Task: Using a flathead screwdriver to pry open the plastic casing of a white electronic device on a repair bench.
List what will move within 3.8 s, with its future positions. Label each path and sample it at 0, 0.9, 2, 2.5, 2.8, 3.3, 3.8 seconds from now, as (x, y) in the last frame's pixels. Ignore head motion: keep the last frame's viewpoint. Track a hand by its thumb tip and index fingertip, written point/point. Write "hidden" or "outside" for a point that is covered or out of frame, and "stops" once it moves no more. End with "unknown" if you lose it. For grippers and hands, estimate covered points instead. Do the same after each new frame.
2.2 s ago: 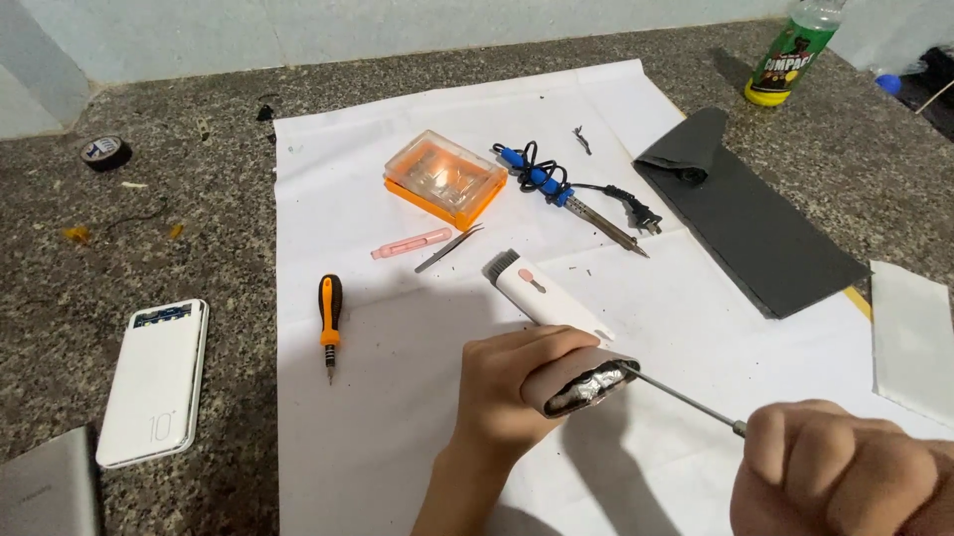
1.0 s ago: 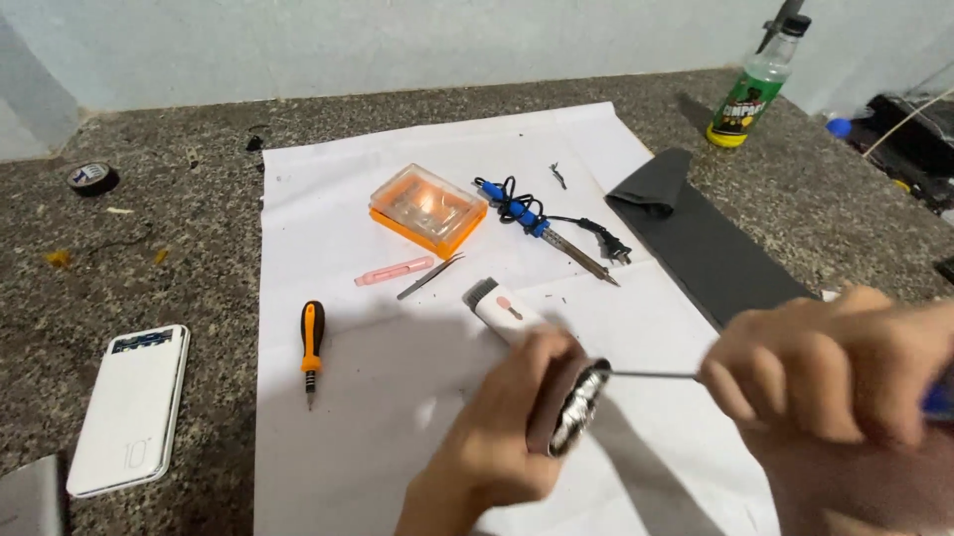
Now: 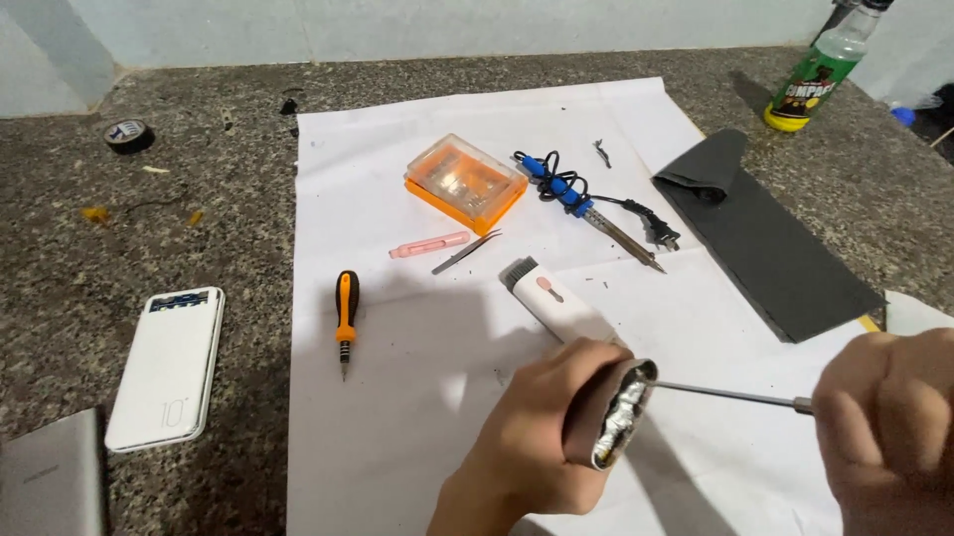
pale open-ended power bank casing: (608, 409) (607, 400) (605, 406) (611, 408) (595, 390) (607, 403) (611, 414)
blue-handled flathead screwdriver: (801, 404) (831, 368) (812, 402) (786, 416) (762, 398) (771, 389) (837, 415)
left hand: (605, 420)/(631, 374) (616, 423)/(633, 361) (607, 427)/(631, 364) (615, 434)/(638, 365) (606, 423)/(634, 360) (604, 426)/(635, 364) (605, 439)/(637, 366)
right hand: (932, 416)/outside outside outside (867, 442)/(932, 434) outside outside outside

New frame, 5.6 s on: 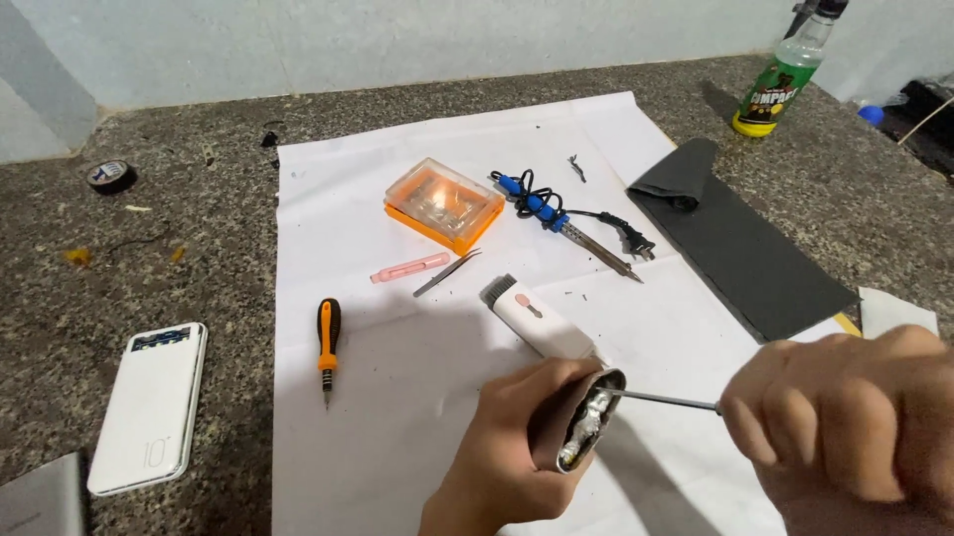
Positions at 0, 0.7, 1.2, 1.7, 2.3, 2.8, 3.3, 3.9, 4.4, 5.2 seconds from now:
pale open-ended power bank casing: (577, 420) (596, 427) (576, 416) (595, 428) (621, 432) (612, 437) (621, 447) (584, 407) (564, 400) (590, 423)
blue-handled flathead screwdriver: (715, 406) (706, 426) (711, 459) (728, 414) (735, 432) (702, 411) (722, 450) (671, 386) (708, 382) (726, 297)
left hand: (592, 443)/(610, 383) (584, 463)/(620, 388) (592, 434)/(604, 373) (601, 449)/(620, 383) (615, 445)/(628, 395) (615, 433)/(630, 390) (602, 456)/(623, 419) (590, 423)/(590, 372) (584, 414)/(577, 382) (597, 437)/(601, 403)
right hand: (921, 447)/(929, 475) (846, 518)/(912, 512) outside (946, 453)/(950, 496) outside (825, 426)/(893, 447) (891, 496)/(902, 520) (864, 387)/(848, 436) (948, 378)/(822, 413) (896, 151)/(811, 280)

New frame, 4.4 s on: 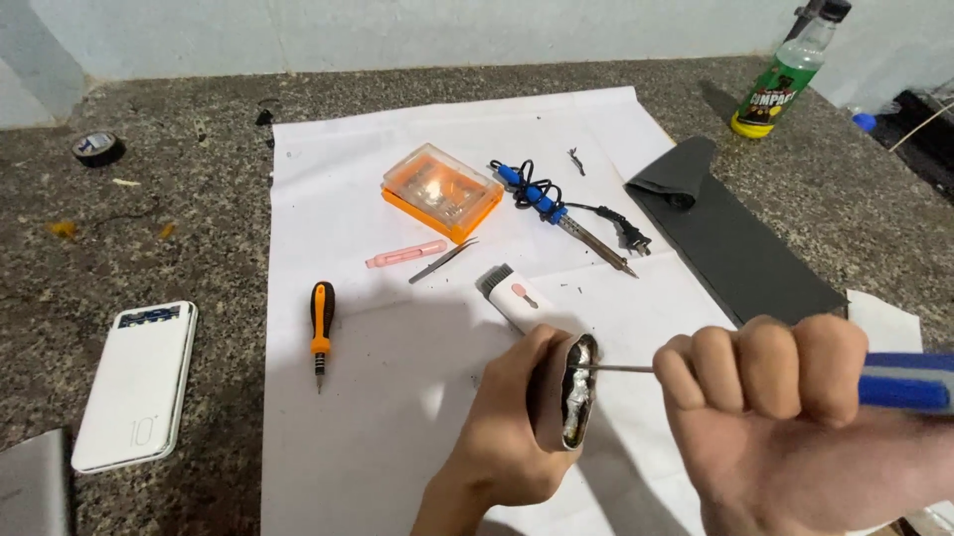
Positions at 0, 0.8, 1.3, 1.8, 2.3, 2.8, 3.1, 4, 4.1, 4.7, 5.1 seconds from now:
pale open-ended power bank casing: (563, 390) (588, 413) (584, 403) (586, 419) (586, 417) (585, 414) (590, 419) (531, 362) (536, 364) (591, 420) (571, 395)
blue-handled flathead screwdriver: (715, 374) (736, 291) (728, 370) (767, 367) (749, 384) (699, 379) (749, 368) (717, 328) (731, 352) (786, 371) (817, 329)
left hand: (583, 404)/(576, 372) (594, 427)/(600, 394) (598, 423)/(610, 367) (589, 436)/(613, 378) (590, 441)/(617, 371) (596, 431)/(618, 377) (594, 436)/(618, 379) (540, 392)/(563, 372) (544, 401)/(563, 370) (609, 432)/(622, 378) (565, 423)/(595, 361)
right hand: outside/(825, 409) (920, 148)/(821, 276) (930, 358)/(849, 398) (917, 307)/(921, 340) outside/(940, 424) (905, 387)/(896, 435) (776, 375)/(868, 395) outside/(787, 358) outside/(799, 402) outside/(919, 436) outside/(926, 366)

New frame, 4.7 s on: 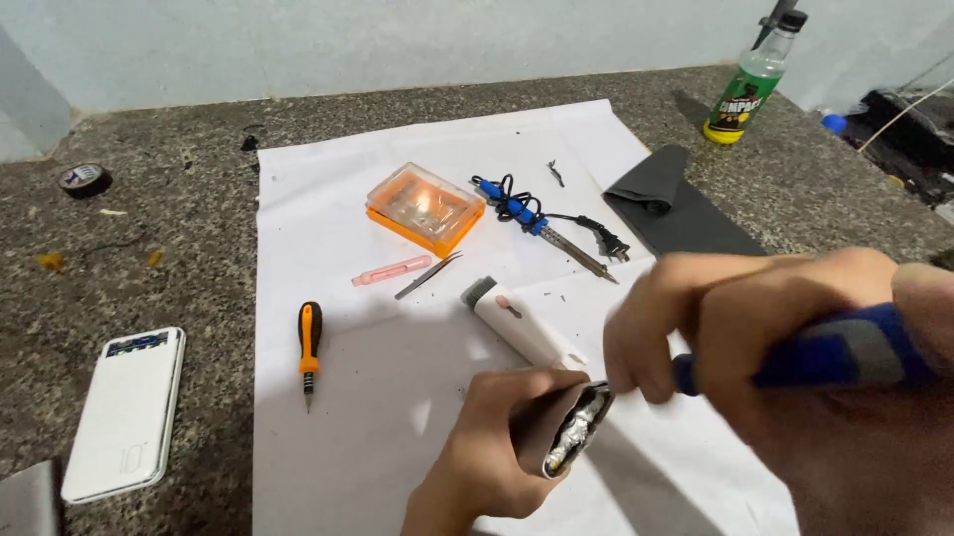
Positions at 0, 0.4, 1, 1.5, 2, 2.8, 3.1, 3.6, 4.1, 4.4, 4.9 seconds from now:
pale open-ended power bank casing: (563, 427) (546, 405) (524, 381) (505, 372) (483, 363) (518, 378) (537, 404) (548, 420) (541, 407) (533, 398) (528, 399)
blue-handled flathead screwdriver: (693, 374) (716, 335) (668, 277) (600, 240) (602, 307) (733, 410) (723, 273) (655, 327) (659, 376) (652, 397) (729, 408)
left hand: (580, 438)/(591, 385) (541, 432)/(568, 369) (528, 409)/(556, 383) (544, 366)/(543, 376) (533, 351)/(526, 386) (553, 378)/(560, 367) (568, 402)/(559, 409) (564, 433)/(573, 374) (565, 412)/(567, 365) (567, 396)/(568, 387) (562, 397)/(567, 383)
right hand: (922, 308)/(820, 427) (882, 264)/(818, 363) (751, 181)/(704, 292) (613, 142)/(622, 261) (645, 270)/(637, 344) (898, 424)/(764, 441) (853, 151)/(792, 273) (765, 254)/(795, 281) (781, 399)/(805, 449) (779, 509)/(818, 499) outside/(849, 470)

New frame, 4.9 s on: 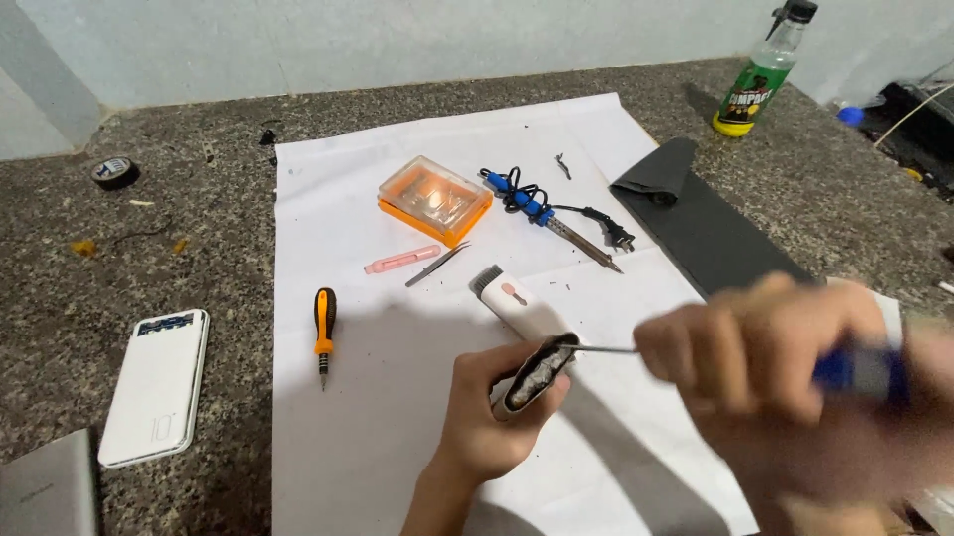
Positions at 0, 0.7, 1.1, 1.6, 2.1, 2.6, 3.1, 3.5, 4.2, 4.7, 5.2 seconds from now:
pale open-ended power bank casing: (534, 375) (558, 398) (535, 388) (532, 362) (536, 368) (565, 401) (526, 370) (535, 370) (555, 400) (565, 421) (560, 399)
blue-handled flathead screwdriver: (701, 359) (694, 394) (615, 339) (657, 391) (585, 383) (611, 398) (620, 276) (588, 364) (622, 423) (746, 392) (641, 374)
left hand: (565, 374)/(570, 361) (565, 418)/(586, 370) (571, 389)/(540, 403) (568, 368)/(539, 391) (572, 375)/(567, 377) (579, 417)/(578, 364) (553, 365)/(524, 396) (560, 378)/(562, 374) (577, 407)/(573, 365) (588, 392)/(585, 397) (561, 423)/(579, 369)
right hand: (908, 335)/(811, 418) (747, 427)/(785, 465) (605, 271)/(621, 390) (623, 391)/(692, 418) (665, 509)/(695, 513) (724, 513)/(753, 514) (691, 204)/(679, 309) (723, 482)/(729, 466) (717, 520)/(766, 512) (904, 395)/(908, 433) (725, 469)/(811, 452)

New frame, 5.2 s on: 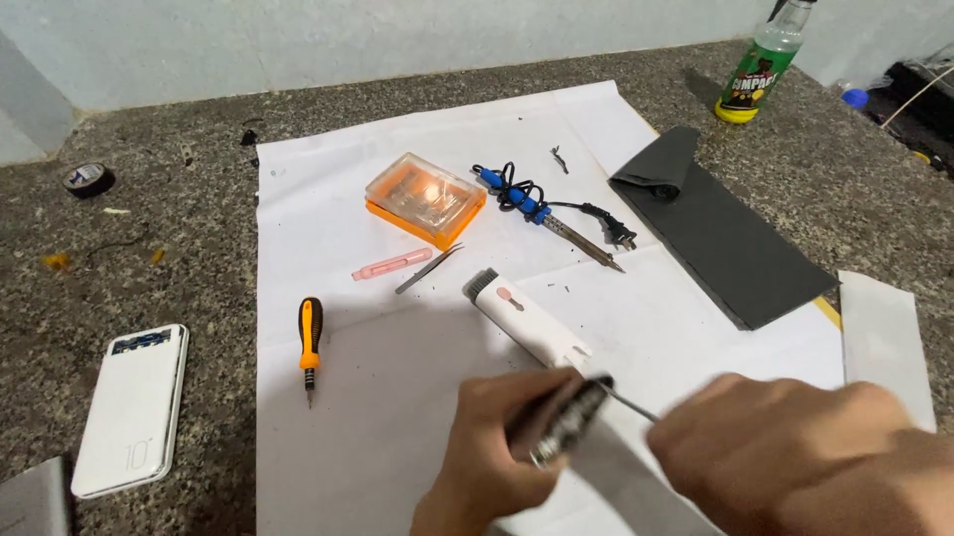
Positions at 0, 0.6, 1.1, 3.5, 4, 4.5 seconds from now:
pale open-ended power bank casing: (560, 420) (519, 381) (552, 411) (565, 404) (555, 402) (549, 415)
blue-handled flathead screwdriver: (654, 418) (662, 395) (741, 369) hidden hidden (632, 264)
left hand: (562, 446)/(580, 386) (547, 379)/(554, 382) (571, 425)/(573, 373) (553, 385)/(547, 392) (556, 391)/(544, 395) (553, 432)/(535, 403)
right hand: outside/(864, 517) (727, 457)/(752, 450) (902, 365)/(892, 400) unknown

